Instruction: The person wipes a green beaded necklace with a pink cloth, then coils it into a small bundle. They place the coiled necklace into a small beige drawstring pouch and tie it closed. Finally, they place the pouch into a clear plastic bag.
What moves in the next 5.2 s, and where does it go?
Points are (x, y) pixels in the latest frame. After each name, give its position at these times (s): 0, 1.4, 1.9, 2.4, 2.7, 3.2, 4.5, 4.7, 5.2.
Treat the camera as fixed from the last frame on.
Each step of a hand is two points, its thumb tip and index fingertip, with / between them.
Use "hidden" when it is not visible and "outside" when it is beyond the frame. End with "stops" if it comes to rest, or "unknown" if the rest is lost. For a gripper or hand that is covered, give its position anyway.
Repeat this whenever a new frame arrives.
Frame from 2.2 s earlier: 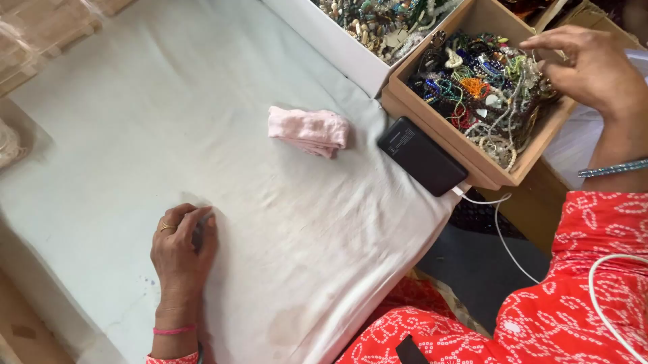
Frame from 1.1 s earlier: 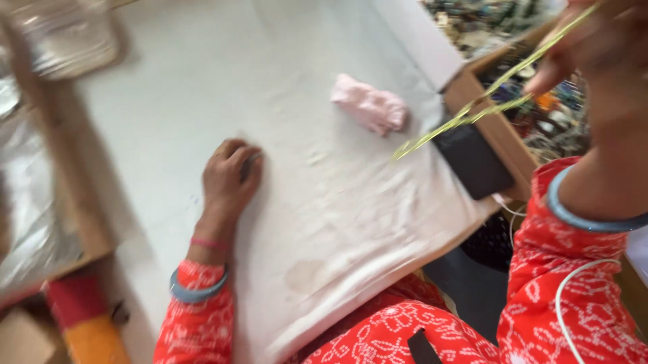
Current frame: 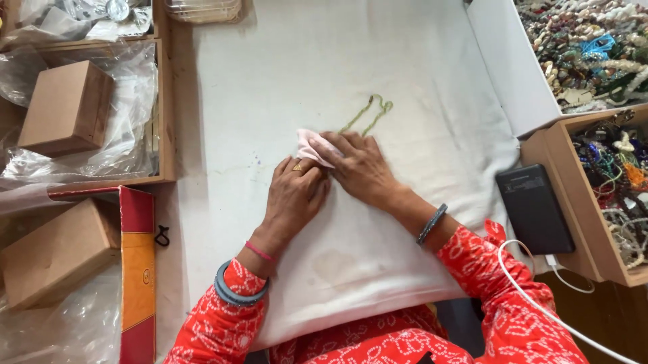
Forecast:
green beaded necklace: (367, 115) (347, 147) (352, 148) (386, 125) (385, 123) (423, 71) (330, 161) (351, 145) (343, 150)
pink cloth: (316, 147) (399, 100) (419, 89) (417, 88) (418, 87) (417, 88) (341, 143) (412, 98) (376, 120)
left hand: (326, 183)/(322, 177) (319, 175)/(312, 176) (318, 174)/(309, 175) (381, 129)/(378, 121) (365, 122)/(369, 115) (409, 64)/(422, 51) (315, 184)/(317, 179) (315, 185)/(319, 177) (320, 190)/(321, 168)
right hand: (335, 157)/(322, 133) (394, 119)/(396, 104) (425, 107)/(420, 94) (409, 98)/(412, 86) (409, 99)/(411, 85) (411, 97)/(414, 84) (354, 142)/(340, 131) (411, 109)/(402, 94) (384, 126)/(370, 111)

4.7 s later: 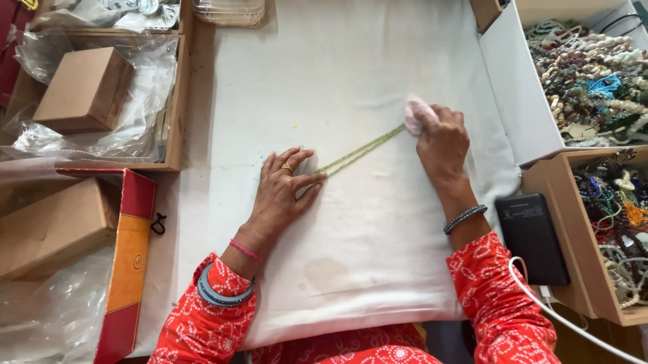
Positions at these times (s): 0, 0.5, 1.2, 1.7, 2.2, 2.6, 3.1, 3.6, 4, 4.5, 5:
green beaded necklace: (356, 154) (348, 158) (362, 151) (353, 142) (342, 154) (373, 135) (356, 157) (355, 162) (350, 136) (356, 175) (347, 185)
pink cloth: (418, 114) (382, 131) (425, 110) (418, 109) (384, 126) (331, 157) (422, 108) (422, 106) (421, 107) (358, 144) (341, 160)
left hand: (318, 188)/(322, 181) (322, 194)/(325, 173) (318, 184)/(317, 179) (312, 177)/(310, 176) (310, 181)/(306, 179) (313, 186)/(311, 181) (319, 174)/(316, 166) (377, 104)/(387, 97) (358, 198)/(358, 166) (340, 215)/(344, 204) (321, 199)/(320, 196)
right hand: (416, 126)/(409, 110) (389, 139)/(377, 124) (427, 124)/(421, 109) (424, 124)/(414, 108) (385, 139)/(377, 123) (350, 163)/(331, 149) (430, 120)/(423, 105) (430, 120)/(422, 105) (428, 122)/(421, 107) (367, 150)/(352, 138) (361, 164)/(344, 153)

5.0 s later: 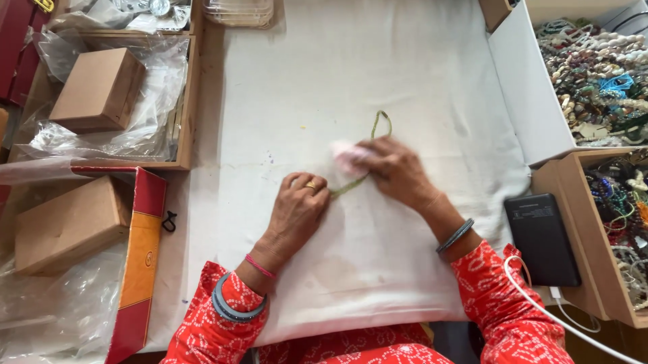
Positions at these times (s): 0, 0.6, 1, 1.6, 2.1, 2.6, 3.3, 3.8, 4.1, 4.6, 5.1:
green beaded necklace: (354, 183) (352, 167) (382, 139) (343, 174) (366, 156) (391, 138) (394, 150) (349, 175) (365, 162) stops
pink cloth: (349, 158) (367, 142) (333, 167) (350, 149) (425, 108) (425, 108) (429, 110) (364, 157) (407, 117) (426, 116) (430, 113)
left hand: (328, 196)/(327, 193) (323, 194)/(320, 191) (327, 196)/(320, 193) (329, 199)/(314, 198) (339, 180)/(329, 172) (372, 149)/(378, 143) (352, 165)/(357, 158) (334, 194)/(336, 184) (334, 193)/(337, 184) (332, 191)/(335, 185) (327, 187)/(318, 186)
right hand: (369, 162)/(352, 151) (373, 152)/(367, 139) (352, 172)/(335, 163) (365, 153)/(351, 144) (432, 119)/(423, 108) (432, 121)/(424, 109) (432, 122)/(427, 108) (380, 163)/(370, 152) (405, 134)/(403, 123) (421, 133)/(418, 121) (432, 128)/(426, 114)

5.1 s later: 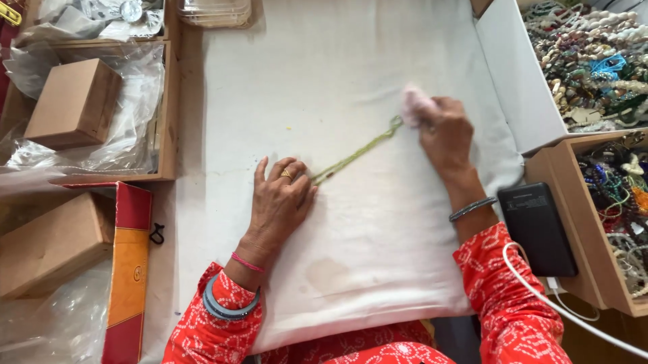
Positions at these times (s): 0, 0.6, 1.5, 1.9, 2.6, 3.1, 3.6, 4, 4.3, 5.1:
green beaded necklace: (354, 156) (383, 133) (370, 152) (385, 132) (347, 162) (385, 133) (388, 133) (359, 152) (388, 132) (353, 149)
pink cloth: (415, 105) (428, 100) (434, 100) (334, 166) (364, 138) (331, 160) (330, 162) (400, 113) (341, 150) (408, 110)
left hand: (314, 187)/(305, 187) (385, 146)/(378, 136) (326, 181)/(320, 178) (319, 187)/(315, 181) (319, 187)/(313, 183) (319, 186)/(314, 181) (317, 185)/(312, 179) (317, 185)/(313, 181) (318, 185)/(312, 181) (306, 176)/(301, 176)
right hand: (418, 120)/(411, 106) (432, 113)/(425, 103) (432, 108)/(430, 94) (348, 171)/(338, 161) (374, 147)/(365, 135) (347, 164)/(335, 150) (354, 163)/(341, 150) (399, 129)/(398, 117) (353, 159)/(344, 147) (410, 123)/(407, 110)

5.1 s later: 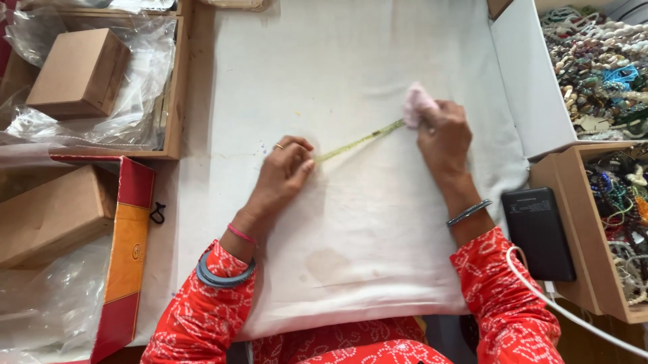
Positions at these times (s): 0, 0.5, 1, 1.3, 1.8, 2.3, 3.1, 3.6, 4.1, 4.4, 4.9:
green beaded necklace: (359, 141) (355, 148) (353, 158) (356, 138) (366, 155) (370, 157) (352, 178) (355, 172) (364, 156) (356, 166) (380, 135)
pink cloth: (418, 104) (424, 103) (424, 105) (418, 97) (404, 110) (432, 104) (470, 112) stops
left hand: (311, 164)/(306, 164) (338, 140)/(336, 137) (345, 105)/(342, 94) (358, 198)/(359, 168) (348, 200)/(351, 189) (347, 198)/(352, 187) (329, 171)/(332, 164) (343, 150)/(347, 135) (340, 152)/(349, 129) (356, 165)/(357, 125) (333, 144)/(343, 123)
right hand: (418, 119)/(416, 105) (427, 115)/(422, 105) (426, 115)/(422, 106) (414, 113)/(413, 100) (409, 125)/(401, 111) (436, 118)/(430, 103) (358, 160)/(358, 158) (362, 147)/(363, 144) (385, 128)/(387, 128) (369, 146)/(370, 141) (440, 109)/(440, 105)

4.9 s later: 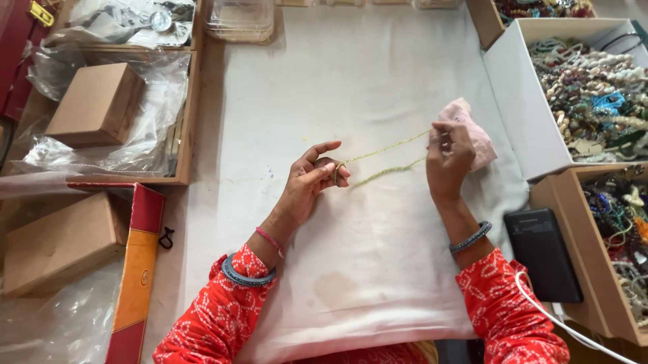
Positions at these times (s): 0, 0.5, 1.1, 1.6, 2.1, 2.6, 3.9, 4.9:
green beaded necklace: (377, 154) (384, 152) (363, 164) (360, 165) (351, 160) (337, 165) (338, 164) (348, 169)
left hand: (331, 164)/(339, 144) (328, 160)/(345, 148) (341, 172)/(353, 167) (343, 174)/(351, 180) (336, 164)/(349, 169) (327, 157)/(338, 150) (331, 159)/(341, 156) (336, 164)/(342, 170)
right hand: (434, 128)/(434, 124) (354, 182)/(348, 159) (384, 146)/(382, 138) (381, 148)/(380, 137) (376, 151)/(376, 141) (355, 175)/(352, 172) (353, 175)/(350, 171) (361, 164)/(360, 154)

